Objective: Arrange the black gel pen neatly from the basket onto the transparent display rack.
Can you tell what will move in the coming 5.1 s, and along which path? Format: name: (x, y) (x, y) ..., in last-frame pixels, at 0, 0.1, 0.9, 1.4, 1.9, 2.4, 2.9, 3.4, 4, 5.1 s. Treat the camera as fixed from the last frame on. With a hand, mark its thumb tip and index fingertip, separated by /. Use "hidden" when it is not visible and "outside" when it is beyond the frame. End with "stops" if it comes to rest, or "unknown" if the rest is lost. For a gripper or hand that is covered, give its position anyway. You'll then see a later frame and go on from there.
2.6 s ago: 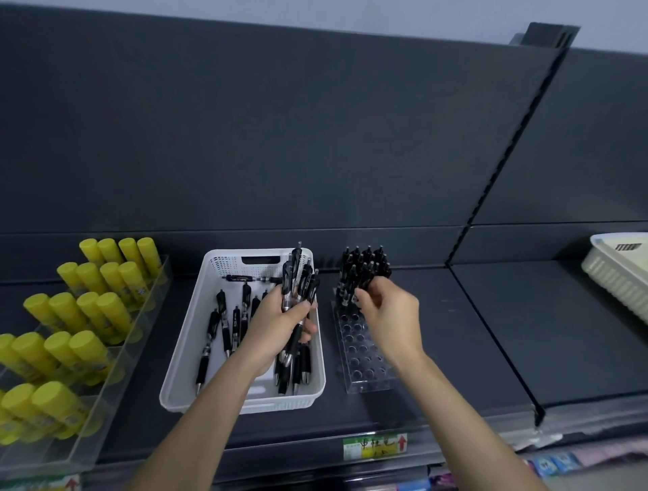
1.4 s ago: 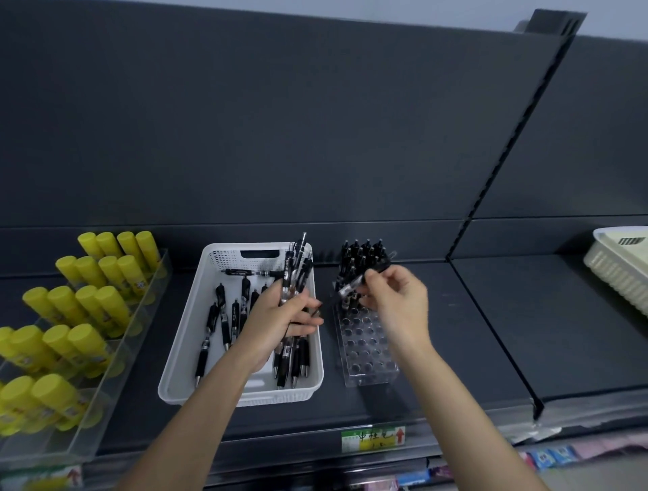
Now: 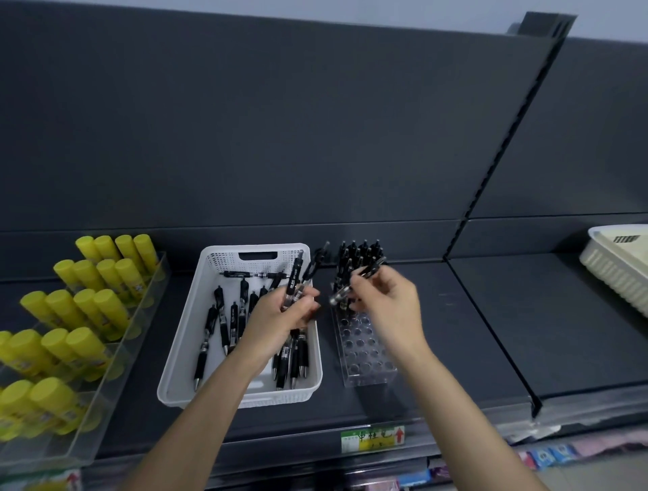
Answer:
bunch of black gel pens: (297, 285) (294, 284) (300, 285) (332, 288) hidden hidden hidden hidden hidden hidden
bunch of black gel pens: (233, 319) (233, 319) (233, 319) (233, 319) (233, 319) (233, 319) (233, 319) (233, 319) (233, 319) (265, 320)
black gel pen: (354, 284) (370, 280) (369, 287) hidden hidden hidden hidden hidden hidden hidden
black gel pen: hidden hidden (315, 275) (347, 280) (389, 275) (384, 286) hidden hidden hidden hidden
black gel pen: hidden hidden hidden hidden (313, 282) (316, 282) (336, 286) (363, 285) (350, 298) hidden
left hand: (311, 297)/(318, 292) (305, 292)/(312, 296) (305, 294)/(311, 299) (340, 295)/(347, 299) (323, 286)/(330, 290) (314, 294)/(325, 281) (329, 299)/(345, 294) (319, 311)/(313, 278) (316, 311)/(314, 287) (265, 327)/(253, 317)
right hand: (355, 277)/(358, 288) (378, 269)/(376, 273) (373, 287)/(379, 295) (359, 275)/(357, 281) (392, 268)/(402, 271) (384, 287)/(386, 285) (359, 288)/(363, 281) (367, 274)/(375, 278) (350, 299)/(355, 300) (311, 311)/(291, 286)

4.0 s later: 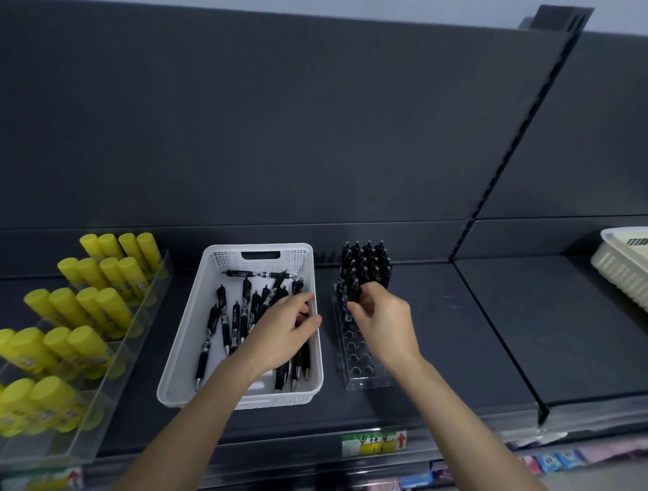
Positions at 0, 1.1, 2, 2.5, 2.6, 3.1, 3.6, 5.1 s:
bunch of black gel pens: (238, 317) (266, 321) (265, 285) (281, 287) (285, 286) (288, 288) (308, 283) (322, 276)
black gel pen: hidden hidden (303, 267) (373, 285) (378, 288) (364, 305) hidden hidden
left hand: (318, 312)/(316, 288) (266, 328)/(254, 317) (285, 289)/(286, 275) (294, 292)/(290, 280) (299, 292)/(293, 278) (300, 295)/(298, 280) (321, 299)/(322, 280) (328, 286)/(340, 274)
right hand: (352, 301)/(358, 302) (313, 313)/(293, 287) (298, 275)/(303, 279) (371, 282)/(374, 286) (377, 285)/(379, 289) (362, 306)/(372, 313) (340, 259)/(345, 265) (341, 281)/(341, 291)

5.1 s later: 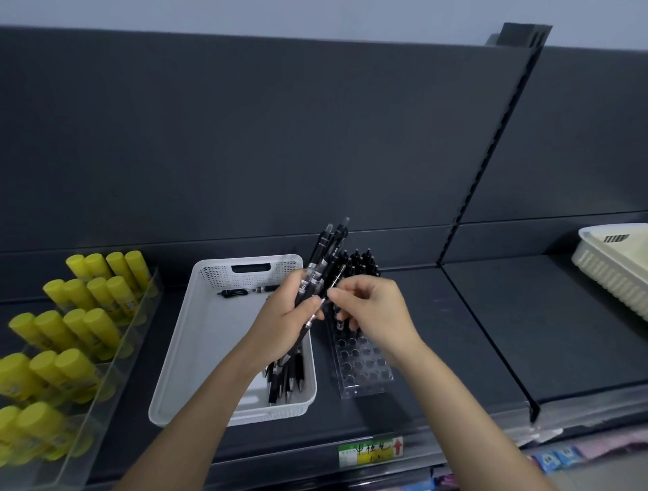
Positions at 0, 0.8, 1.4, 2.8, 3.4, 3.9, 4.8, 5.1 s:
bunch of black gel pens: (311, 286) (300, 292) (298, 281) (289, 294) (303, 300) (294, 296) hidden hidden
black gel pen: (327, 292) (384, 296) hidden hidden hidden hidden hidden hidden
black gel pen: hidden hidden (330, 281) (348, 320) hidden hidden hidden hidden
black gel pen: hidden hidden hidden hidden (362, 288) (362, 317) hidden hidden
black gel pen: hidden hidden hidden hidden hidden hidden (346, 289) (384, 291)
left hand: (318, 295)/(328, 283) (306, 300)/(310, 289) (308, 285)/(313, 282) (296, 300)/(296, 310) (315, 297)/(318, 308) (296, 297)/(306, 308) (345, 302)/(341, 318) (312, 298)/(332, 291)
right hand: (330, 290)/(330, 300) (391, 285)/(393, 292) (353, 286)/(356, 290) (345, 316)/(361, 326) (364, 278)/(376, 292) (360, 314)/(372, 321) (349, 283)/(356, 295) (390, 277)/(402, 289)

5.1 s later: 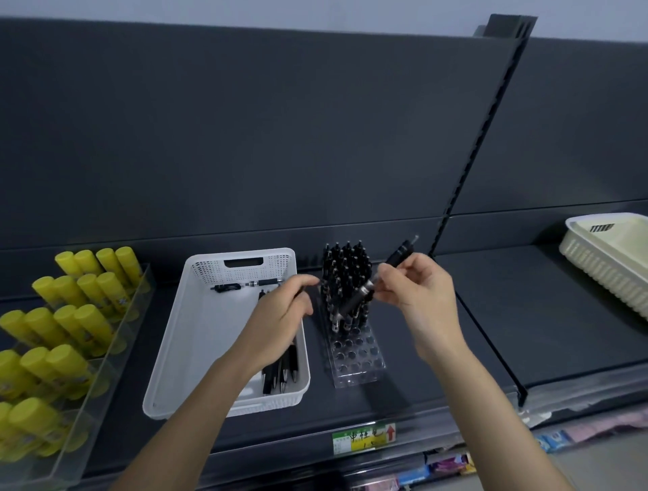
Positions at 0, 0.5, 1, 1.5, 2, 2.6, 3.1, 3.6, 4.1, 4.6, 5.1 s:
bunch of black gel pens: (280, 361) (280, 361) (280, 361) (280, 361) (280, 361) (280, 328) (256, 297) (216, 296) (196, 301) (203, 315) (199, 330)
black gel pen: (375, 280) (366, 309) hidden hidden hidden hidden hidden hidden hidden hidden hidden
black gel pen: hidden hidden (303, 312) (352, 303) (382, 297) (374, 310) hidden hidden hidden hidden hidden
black gel pen: hidden hidden hidden hidden hidden hidden hidden (308, 272) (357, 278) (345, 317) hidden
left hand: (304, 289)/(324, 282) (301, 292)/(312, 290) (322, 274)/(328, 267) (315, 262)/(318, 255) (291, 330)/(264, 319) (290, 331)/(259, 317) (268, 304)/(266, 304) (306, 288)/(308, 276) (286, 280)/(284, 279) (292, 291)/(288, 289) (300, 291)/(295, 290)
right hand: (380, 266)/(392, 278) (363, 308)/(370, 312) (342, 298)/(347, 290) (348, 299)/(359, 303) (381, 297)/(390, 302) (369, 313)/(377, 311) (397, 275)/(387, 264) (316, 264)/(316, 274) (367, 266)/(362, 270) (343, 313)/(356, 324) (334, 291)/(339, 288)

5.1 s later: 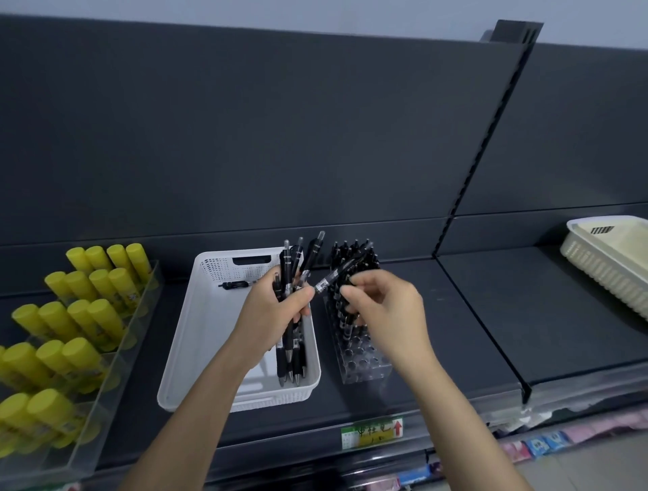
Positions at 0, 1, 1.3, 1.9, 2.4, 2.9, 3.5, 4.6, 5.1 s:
bunch of black gel pens: (291, 294) (281, 309) (258, 313) (440, 309) (633, 354) (506, 373) (506, 365) (486, 347) (485, 356)
black gel pen: (338, 274) (375, 306) (363, 324) hidden hidden hidden hidden hidden hidden
black gel pen: hidden (321, 278) (326, 283) (366, 275) (400, 282) (381, 304) (375, 313) hidden hidden
left hand: (312, 287)/(307, 286) (310, 295)/(313, 285) (312, 293)/(309, 284) (353, 285)/(350, 276) (353, 286)/(351, 284) (323, 315)/(321, 302) (334, 302)/(333, 304) (334, 307)/(331, 298) (333, 306)/(337, 297)
right hand: (345, 287)/(350, 284) (374, 302)/(380, 308) (365, 317)/(371, 323) (374, 272)/(375, 274) (399, 271)/(398, 263) (379, 302)/(384, 301) (369, 313)/(379, 315) (398, 295)/(391, 294) (390, 306)/(392, 314)

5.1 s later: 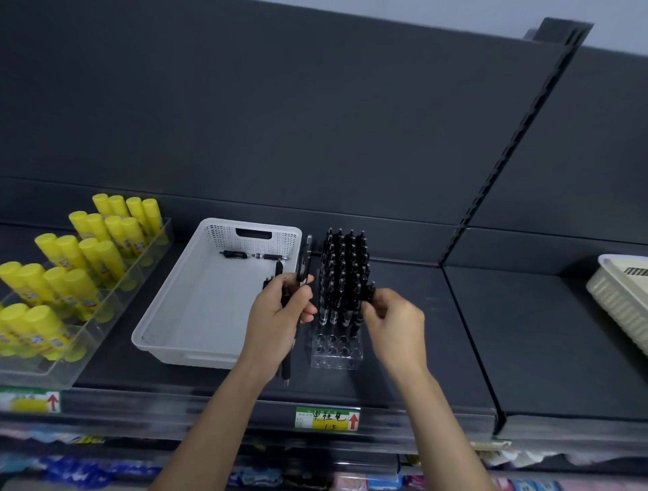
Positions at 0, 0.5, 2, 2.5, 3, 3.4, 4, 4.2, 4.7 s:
bunch of black gel pens: (292, 300) (303, 308) hidden hidden hidden hidden hidden hidden hidden
black gel pen: hidden (336, 286) (331, 312) (326, 317) hidden hidden hidden hidden hidden
black gel pen: hidden hidden (295, 326) (298, 328) (321, 324) (355, 298) (339, 329) hidden hidden
left hand: (306, 286)/(312, 278) (330, 302)/(338, 301) (304, 299)/(303, 287) (307, 303)/(307, 288) (323, 297)/(322, 284) (288, 289)/(286, 279) (276, 318)/(264, 309) (284, 310)/(265, 303) (272, 316)/(265, 307)
right hand: (368, 300)/(369, 308) (338, 282)/(337, 286) (333, 313)/(336, 299) (326, 304)/(327, 307) (319, 319)/(319, 317) (351, 303)/(355, 311) (338, 327)/(341, 331) (348, 317)/(349, 310) (351, 310)/(344, 308)

